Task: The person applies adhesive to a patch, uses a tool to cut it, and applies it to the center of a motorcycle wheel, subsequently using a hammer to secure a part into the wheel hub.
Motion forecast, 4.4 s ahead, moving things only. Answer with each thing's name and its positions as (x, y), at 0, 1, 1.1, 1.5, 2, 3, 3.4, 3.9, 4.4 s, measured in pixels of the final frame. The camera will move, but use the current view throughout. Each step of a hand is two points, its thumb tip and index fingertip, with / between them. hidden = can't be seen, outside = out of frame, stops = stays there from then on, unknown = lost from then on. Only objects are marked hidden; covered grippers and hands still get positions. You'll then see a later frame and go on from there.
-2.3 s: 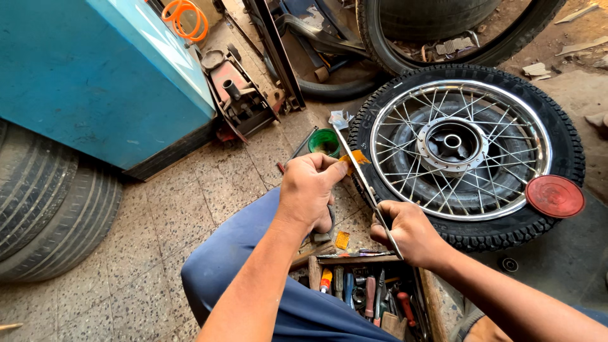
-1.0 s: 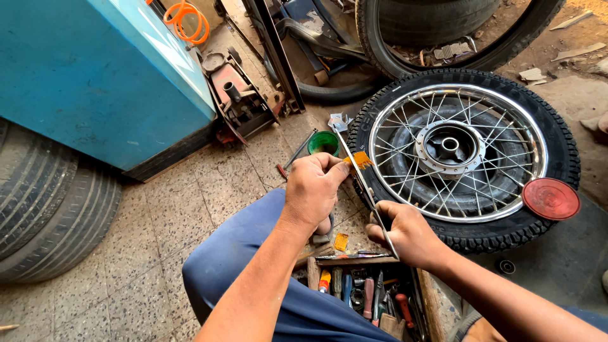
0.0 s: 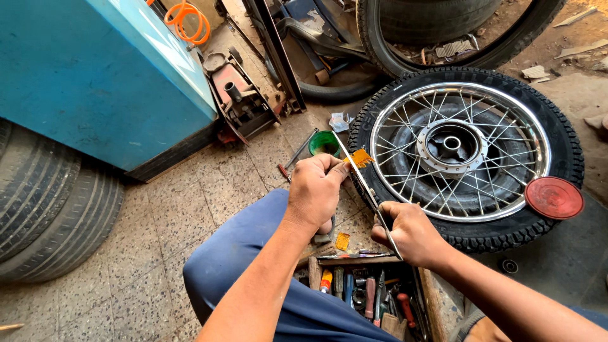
yellow-orange patch strip: (359, 159) (423, 128) (433, 137) hidden hidden hidden hidden (445, 144) (442, 141)
left hand: (347, 163)/(348, 173) (418, 134)/(419, 138) (429, 142)/(430, 146) (431, 150)/(429, 147) (437, 145)/(435, 144) stops
right hand: (372, 231)/(383, 232) (437, 198)/(434, 192) (440, 156)/(439, 152) (447, 145)/(449, 142) (443, 148)/(443, 142) (443, 142)/(446, 134) (441, 139)/(443, 135) (451, 149)/(453, 140) (444, 144)/(448, 140)

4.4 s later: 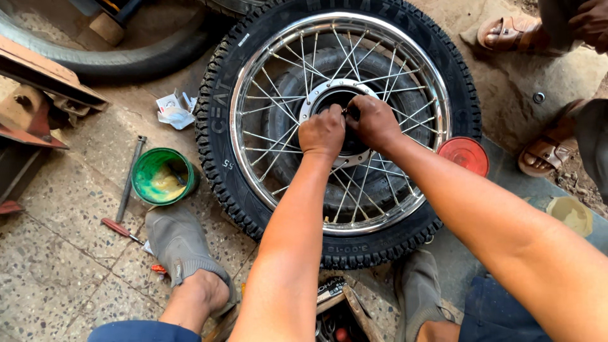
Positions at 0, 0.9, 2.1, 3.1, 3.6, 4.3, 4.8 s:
left hand: (340, 114)/(336, 118) (339, 116)/(333, 118) (343, 119)/(333, 122) (342, 119)/(334, 123) (342, 121)/(326, 110) (336, 120)/(335, 125) (325, 109)/(324, 106)

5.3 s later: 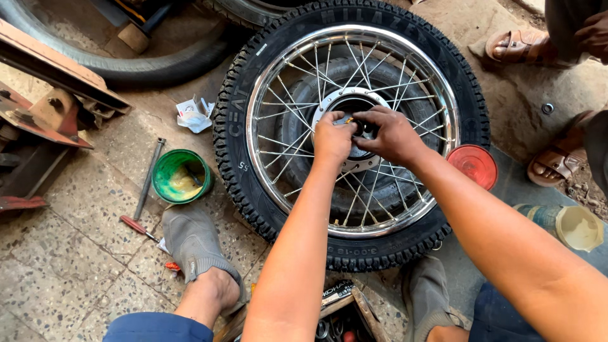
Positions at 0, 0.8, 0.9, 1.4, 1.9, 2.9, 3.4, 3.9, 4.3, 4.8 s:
yellow-orange patch strip: (351, 120) (348, 122) (348, 122) (349, 129) (353, 124) (342, 140) hidden hidden hidden hidden
yellow-orange square patch: (255, 294) (255, 294) (255, 294) hidden hidden (250, 315) (273, 316) outside outside outside
small steel wheel bearing: hidden (317, 144) (318, 144) (319, 148) (316, 146) (373, 125) stops
left hand: (354, 124)/(345, 114) (325, 140)/(318, 129) (325, 142)/(318, 130) (327, 146)/(317, 131) (322, 148)/(316, 135) (255, 273)/(253, 268) (273, 273)/(268, 272) outside outside outside
right hand: (358, 141)/(356, 117) (354, 137)/(355, 116) (354, 137)/(355, 117) (356, 138)/(355, 118) (360, 133)/(362, 114) (281, 298)/(275, 281) (303, 276)/(300, 263) outside outside outside/(327, 333)

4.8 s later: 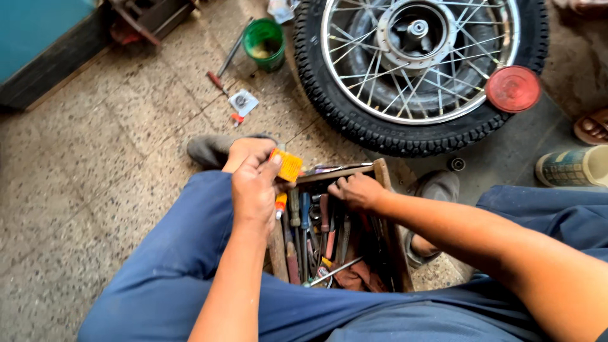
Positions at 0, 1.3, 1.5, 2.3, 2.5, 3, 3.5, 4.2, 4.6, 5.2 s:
large metal scissors: hidden (343, 154) (320, 155) (292, 164) (292, 165) (295, 164) (301, 164) (294, 158) stops
yellow-orange square patch: (287, 165) (236, 152) (227, 146) (251, 153) (252, 153) (254, 156) (268, 153) (241, 145) (256, 150) (258, 151)
left hand: (277, 157)/(280, 153) (244, 140)/(242, 136) (237, 137)/(235, 135) (261, 141)/(259, 134) (261, 142)/(259, 132) (263, 142)/(263, 137) (275, 140)/(277, 141) (255, 135)/(251, 131) (268, 137)/(271, 138) (271, 136)/(275, 139)
right hand: (347, 200)/(339, 190) (368, 185)/(356, 183) (333, 193)/(322, 182) (306, 192)/(309, 192) (306, 194)/(309, 192) (313, 194)/(314, 196) (315, 193)/(323, 199) (303, 190)/(312, 194) (306, 191)/(302, 182) (314, 190)/(314, 189)

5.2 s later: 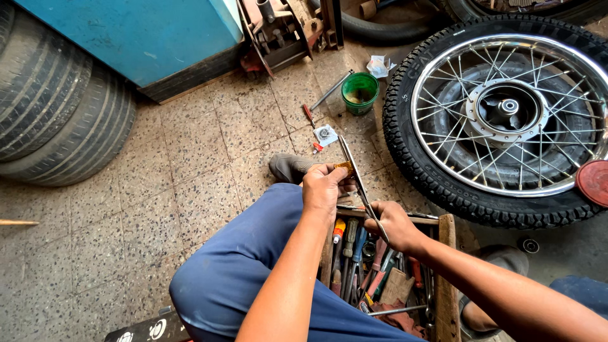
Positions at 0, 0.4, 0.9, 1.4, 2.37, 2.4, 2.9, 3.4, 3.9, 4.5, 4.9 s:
large metal scissors: (361, 189) (360, 187) (359, 185) (358, 187) (355, 187) (355, 187) (359, 186) (405, 242) (418, 283) hidden hidden
yellow-orange square patch: (343, 168) (344, 167) (349, 164) (348, 162) (350, 160) (351, 160) (355, 159) (360, 125) (474, 102) (511, 113) (508, 111)
left hand: (344, 168)/(346, 171) (341, 164)/(344, 166) (344, 165)/(347, 166) (342, 165)/(345, 166) (340, 163)/(342, 161) (341, 163)/(343, 161) (345, 164)/(348, 162) (352, 128)/(355, 132) (464, 99)/(465, 98) (507, 110)/(509, 111) (507, 107)/(508, 108)
right hand: (368, 225)/(368, 226) (365, 224)/(363, 221) (366, 224)/(364, 222) (363, 224)/(363, 218) (361, 224)/(365, 219) (362, 223)/(365, 219) (365, 223)/(368, 223) (407, 257)/(409, 253) (457, 164)/(467, 154) (514, 112)/(509, 114) (514, 108)/(511, 109)

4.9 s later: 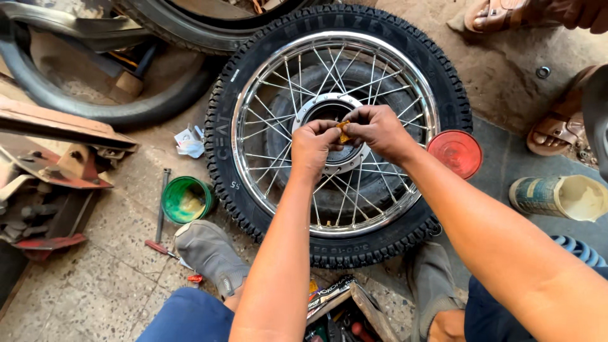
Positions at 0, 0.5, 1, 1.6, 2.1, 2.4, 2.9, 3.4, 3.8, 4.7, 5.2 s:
yellow-orange square patch: (343, 132) (345, 131) (362, 129) (358, 130) (357, 130) (357, 129) (358, 131) (354, 130) (341, 132) hidden hidden
small steel wheel bearing: (339, 133) (339, 133) (339, 133) (334, 132) (333, 131) (333, 130) (329, 130) (324, 130) (316, 131) (298, 133) (299, 133)
left hand: (339, 129)/(340, 126) (342, 128)/(341, 123) (333, 137)/(326, 115) (337, 141)/(332, 132) (337, 141)/(331, 131) (339, 141)/(330, 129) (345, 129)/(327, 128) (333, 131)/(323, 123) (300, 128)/(306, 125) (310, 130)/(308, 126) (314, 130)/(307, 123)
right hand: (345, 128)/(344, 128) (346, 131)/(346, 128) (361, 128)/(360, 125) (357, 130)/(357, 128) (357, 130)/(356, 127) (356, 129)/(356, 127) (356, 131)/(356, 129) (355, 127)/(353, 126) (341, 134)/(341, 125) (336, 146)/(330, 136) (338, 143)/(327, 139)

